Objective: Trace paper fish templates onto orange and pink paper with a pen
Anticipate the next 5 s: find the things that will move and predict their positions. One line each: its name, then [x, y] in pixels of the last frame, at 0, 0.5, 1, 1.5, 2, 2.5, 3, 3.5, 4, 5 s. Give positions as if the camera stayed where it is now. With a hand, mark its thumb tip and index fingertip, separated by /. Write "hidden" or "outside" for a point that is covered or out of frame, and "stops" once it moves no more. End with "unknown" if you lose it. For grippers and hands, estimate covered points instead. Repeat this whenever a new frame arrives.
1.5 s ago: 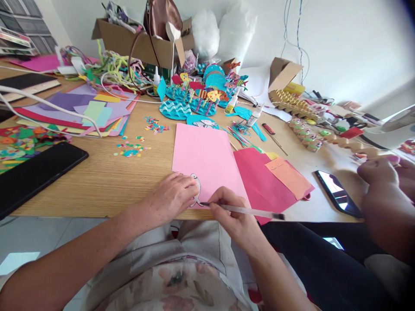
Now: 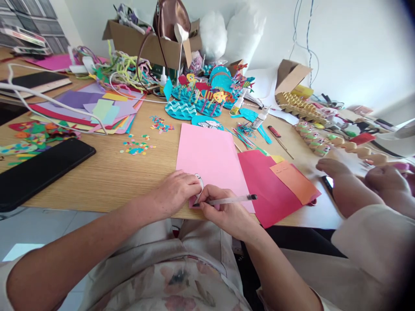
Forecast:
clear pen with black tip: [225, 200] [225, 199] [225, 197] [228, 197] [225, 201] [227, 195] [226, 197] [251, 200] [228, 194] [228, 196]
left hand: [198, 198]/[195, 202] [198, 197]/[194, 201] [199, 196]/[193, 202] [199, 197]/[194, 201] [199, 199]/[193, 202] [198, 197]/[197, 200] [199, 194]/[195, 199] [196, 190]/[197, 197] [197, 191]/[201, 194] [184, 177]/[193, 187]
right hand: [204, 206]/[200, 209] [207, 206]/[202, 207] [206, 200]/[203, 203] [207, 200]/[205, 203] [205, 206]/[200, 208] [207, 197]/[204, 200] [204, 196]/[202, 199] [218, 188]/[218, 190] [209, 184]/[207, 184] [208, 184]/[206, 184]

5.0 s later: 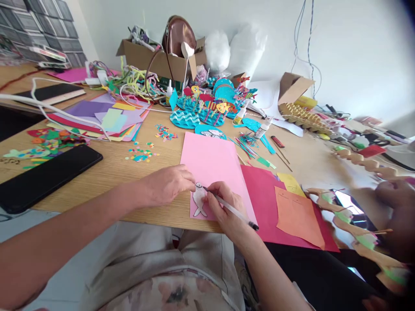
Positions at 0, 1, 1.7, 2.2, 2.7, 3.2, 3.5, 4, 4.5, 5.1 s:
clear pen with black tip: [230, 207] [231, 208] [225, 208] [221, 205] [220, 203] [220, 202] [220, 200] [218, 202] [246, 213] [226, 217]
left hand: [186, 186]/[195, 196] [195, 187]/[196, 199] [196, 188]/[196, 200] [200, 189]/[197, 202] [198, 189]/[197, 202] [196, 187]/[197, 201] [195, 187]/[197, 200] [194, 183]/[198, 194] [190, 183]/[199, 191] [197, 187]/[202, 194]
right hand: [210, 194]/[207, 193] [207, 207]/[205, 210] [206, 206]/[202, 209] [203, 204]/[199, 205] [202, 200]/[198, 201] [201, 197]/[198, 200] [200, 195]/[198, 198] [200, 194]/[197, 196] [216, 194]/[213, 196] [212, 201]/[209, 190]

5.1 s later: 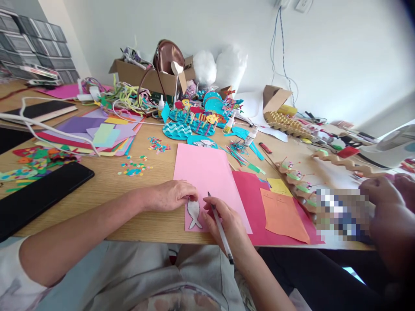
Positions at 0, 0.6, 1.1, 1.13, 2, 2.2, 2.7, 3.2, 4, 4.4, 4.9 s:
clear pen with black tip: [220, 227] [215, 231] [211, 229] [211, 229] [219, 247] [216, 250] [224, 250] [241, 240] stops
plain white paper fish template: [193, 211] [193, 211] [193, 211] [193, 211] [149, 183] [128, 191] [110, 212] hidden hidden hidden hidden
left hand: [191, 199]/[196, 205] [183, 196]/[200, 192] [190, 203]/[193, 199] [189, 203]/[192, 199] [155, 173]/[159, 174] [137, 179]/[142, 181] [158, 185]/[168, 181] [175, 170]/[174, 160] [176, 169]/[176, 159] [175, 169]/[174, 156] [179, 169]/[179, 159]
right hand: [206, 212]/[202, 201] [205, 222]/[203, 202] [201, 227]/[200, 203] [201, 227]/[200, 203] [208, 232]/[205, 214] [207, 239]/[202, 219] [218, 235]/[216, 217] [231, 231]/[236, 211] stops

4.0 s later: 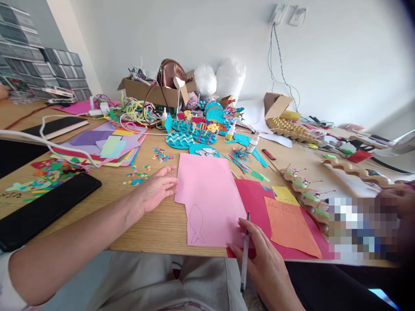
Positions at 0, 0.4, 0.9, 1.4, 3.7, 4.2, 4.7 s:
clear pen with black tip: [245, 251] [246, 252] [245, 253] [266, 248] hidden hidden [285, 237]
striped white paper fish template: hidden hidden hidden hidden [210, 151] [207, 146] [221, 151]
left hand: [178, 179]/[177, 169] [177, 179]/[176, 166] [180, 179]/[180, 169] [175, 179]/[173, 167] [205, 155]/[204, 153] [203, 146]/[205, 144] [214, 147]/[220, 148]
right hand: [233, 241]/[239, 221] [234, 241]/[239, 221] [234, 242]/[238, 221] [254, 236]/[257, 221] unknown

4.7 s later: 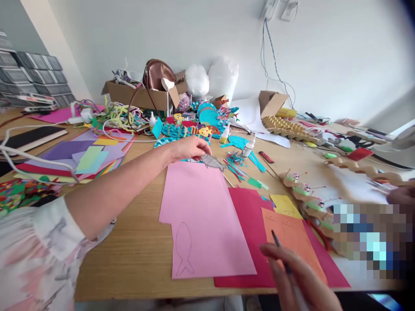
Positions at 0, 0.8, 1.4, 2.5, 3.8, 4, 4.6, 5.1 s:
clear pen with black tip: [290, 275] outside outside outside outside stops
striped white paper fish template: [211, 162] [205, 244] [203, 246] [202, 242] stops
left hand: [204, 157]/[210, 158] [205, 229]/[211, 225] [190, 221]/[198, 227] [178, 226]/[198, 239] [185, 228]/[200, 238] [186, 228]/[200, 239] [185, 227]/[201, 242] [186, 236]/[201, 246]
right hand: [270, 261]/[264, 249] [221, 276]/[208, 268] [214, 273]/[203, 269] [213, 274]/[202, 268] [215, 272]/[204, 266] [214, 271]/[203, 266] [214, 268]/[203, 264] [218, 268]/[203, 264]

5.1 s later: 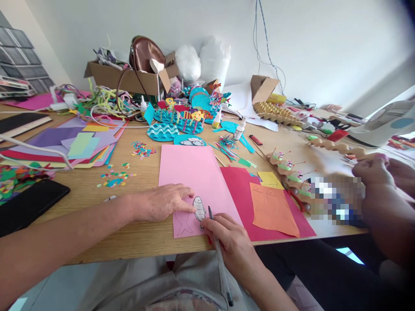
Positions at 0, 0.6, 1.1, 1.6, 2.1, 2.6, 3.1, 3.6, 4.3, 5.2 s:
clear pen with black tip: [219, 255] [246, 245] [236, 220] [232, 219] [229, 219] [222, 215] stops
left hand: [183, 206]/[197, 214] [190, 207]/[196, 218] [195, 207]/[195, 216] [195, 207]/[195, 216] [195, 207]/[196, 217] [195, 206]/[197, 218] [194, 205]/[197, 217] stops
right hand: [211, 227]/[199, 226] [216, 224]/[206, 218] [209, 221]/[207, 223] [209, 223]/[207, 225] [207, 222]/[205, 224] [201, 214]/[200, 217] [200, 213]/[198, 215] [200, 214]/[198, 216] [199, 216]/[198, 217] [198, 212]/[197, 215]

